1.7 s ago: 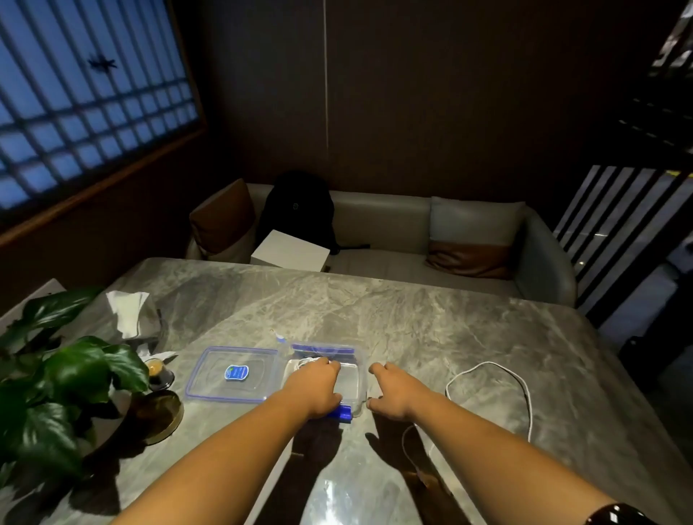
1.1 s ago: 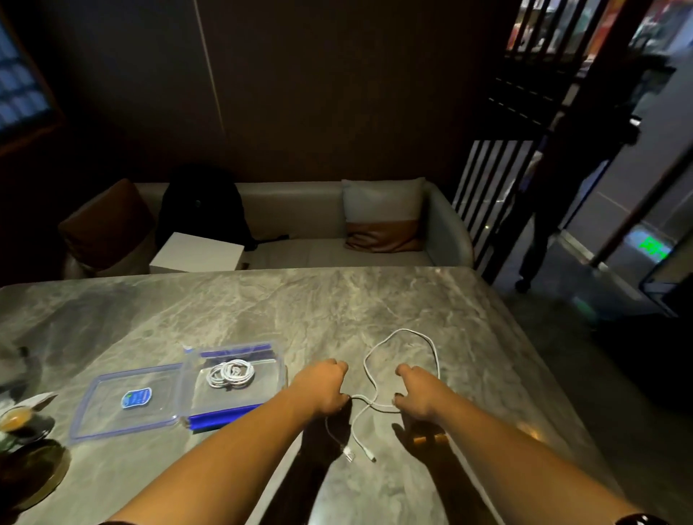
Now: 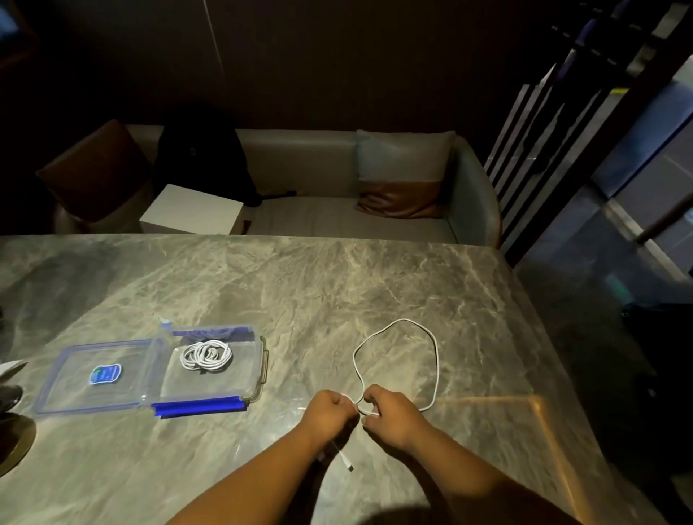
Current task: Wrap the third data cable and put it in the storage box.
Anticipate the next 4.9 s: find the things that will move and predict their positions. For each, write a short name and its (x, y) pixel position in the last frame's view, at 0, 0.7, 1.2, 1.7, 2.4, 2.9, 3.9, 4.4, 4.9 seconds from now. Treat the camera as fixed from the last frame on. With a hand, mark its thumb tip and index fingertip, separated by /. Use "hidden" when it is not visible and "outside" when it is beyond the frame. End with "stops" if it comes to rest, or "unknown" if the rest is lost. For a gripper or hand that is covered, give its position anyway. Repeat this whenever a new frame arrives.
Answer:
white data cable: (384, 384) (395, 373) (390, 349) (380, 311) (329, 288) (299, 290) hidden hidden hidden
left hand: (352, 417)/(356, 424) (356, 393)/(368, 411) (374, 377)/(397, 408) (367, 386)/(395, 360) (361, 350)/(395, 331) (359, 352)/(393, 334) (350, 332)/(390, 295) (331, 310)/(363, 278) (347, 332)/(377, 301)
right hand: (366, 418)/(366, 398) (379, 416)/(371, 411) (395, 355)/(389, 354) (406, 302)/(399, 299) (366, 288)/(361, 277) (371, 261)/(373, 267) unknown

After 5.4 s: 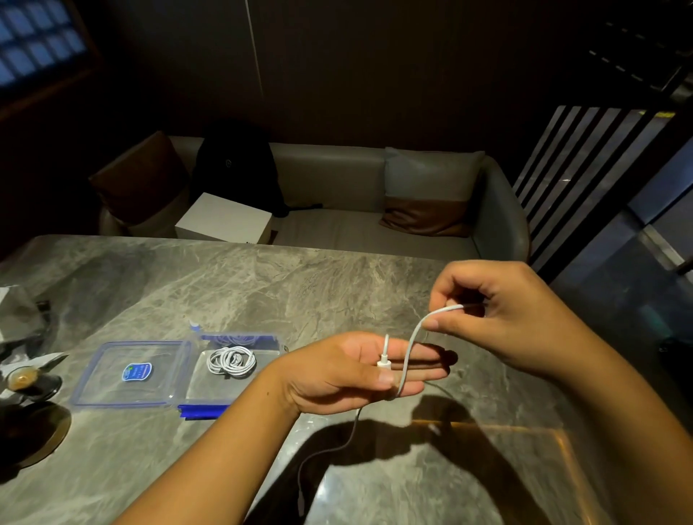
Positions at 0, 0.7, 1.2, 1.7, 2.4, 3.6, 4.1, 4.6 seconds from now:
white data cable: (403, 363) (401, 366) (390, 346) (381, 332) (385, 358) (433, 365) (426, 357) (395, 326)
left hand: (401, 381)/(436, 354) (429, 405)/(471, 377) (417, 370)/(459, 345) (405, 338)/(442, 305) (400, 350)/(432, 311) (454, 398)/(501, 370) (455, 382)/(505, 352) (422, 340)/(464, 301)
right hand: (423, 321)/(436, 320) (377, 316)/(394, 308) (394, 306)/(403, 315) (386, 358)/(383, 359) (401, 424)/(395, 418) (437, 321)/(446, 322) (419, 326)/(440, 337) (401, 376)/(399, 385)

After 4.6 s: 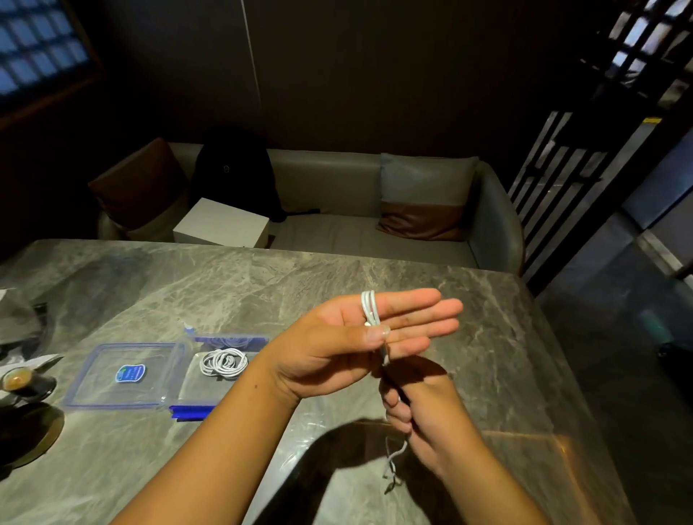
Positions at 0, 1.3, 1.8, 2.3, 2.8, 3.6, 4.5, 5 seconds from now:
white data cable: (376, 325) (419, 376) (431, 376) (427, 366) (395, 335) (406, 356) (440, 367) (436, 375)
left hand: (396, 336)/(439, 299) (422, 401)/(463, 380) (448, 400)/(477, 383) (444, 383)/(479, 368) (419, 327)/(453, 308) (417, 364)/(445, 339) (452, 401)/(488, 372) (453, 392)/(498, 365)
right hand: (384, 375)/(381, 383) (454, 345)/(452, 369) (419, 323)/(425, 341) (434, 327)/(434, 340) (400, 369)/(396, 372) (456, 360)/(448, 378) (447, 322)/(445, 330) unknown

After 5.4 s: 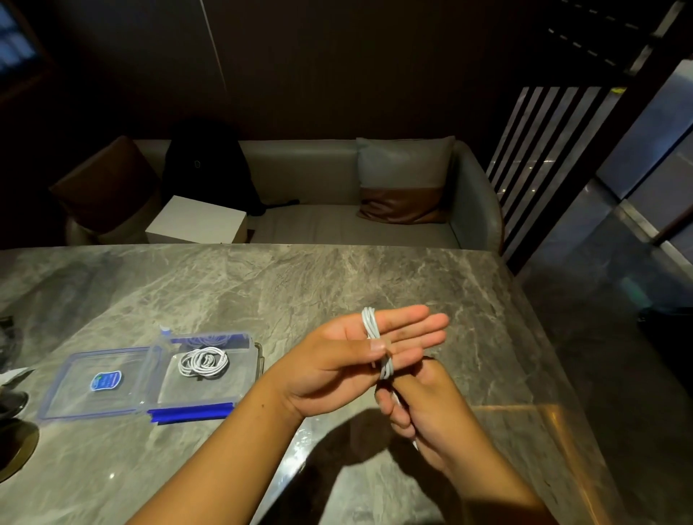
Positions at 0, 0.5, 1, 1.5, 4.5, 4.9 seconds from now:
white data cable: (378, 341) (358, 334) (360, 361) (335, 356) (267, 356) (284, 350)
left hand: (395, 348)/(427, 314) (374, 336)/(394, 305) (379, 377)/(408, 366) (346, 373)/(386, 347) (255, 307)/(277, 339) (268, 311)/(292, 330)

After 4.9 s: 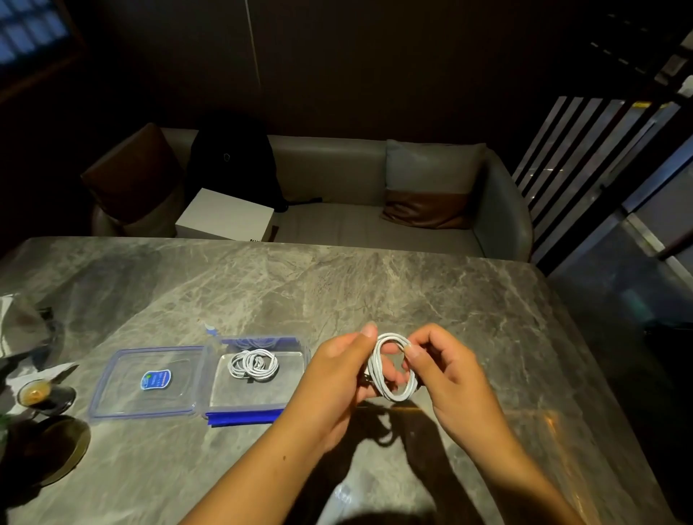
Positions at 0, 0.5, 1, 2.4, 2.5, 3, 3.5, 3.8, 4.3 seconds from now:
white data cable: (393, 367) (399, 374) (392, 370) (380, 358) (377, 359) (362, 368) (306, 361) (270, 362) (264, 370)
left hand: (376, 327)/(398, 346) (385, 360)/(397, 363) (377, 353)/(389, 356) (367, 344)/(372, 347) (364, 344)/(369, 347) (346, 355)/(353, 358) (292, 364)/(293, 362) (260, 363)/(258, 365) (254, 368)/(246, 368)
right hand: (406, 346)/(401, 358) (406, 343)/(398, 351) (395, 336)/(392, 342) (394, 333)/(390, 332) (392, 334)/(385, 332) (375, 345)/(365, 350) (321, 344)/(310, 345) (288, 353)/(279, 353) (277, 374)/(271, 376)

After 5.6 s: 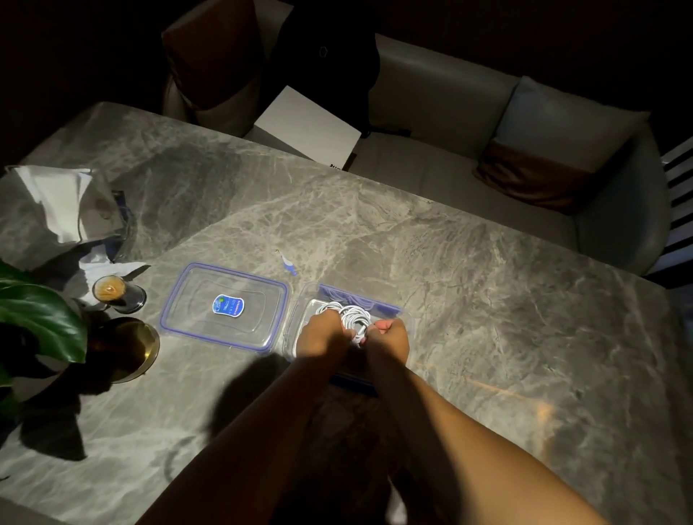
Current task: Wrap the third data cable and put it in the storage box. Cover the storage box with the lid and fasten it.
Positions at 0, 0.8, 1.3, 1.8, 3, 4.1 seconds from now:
white data cable: (355, 324) (364, 332) (372, 336) stops
clear plastic lid with blue rim and label: (226, 306) (226, 306) (226, 306) (226, 306) (225, 308) (271, 289)
left hand: (359, 328)/(345, 326) (360, 334)/(348, 325) (389, 387)/(380, 340) (370, 392)/(372, 349) (206, 313)/(184, 279) (230, 279)/(211, 263)
right hand: (370, 330)/(373, 326) (378, 337)/(383, 325) (401, 391)/(417, 348) (390, 396)/(401, 353) (229, 313)/(263, 296) (299, 285)/(327, 275)

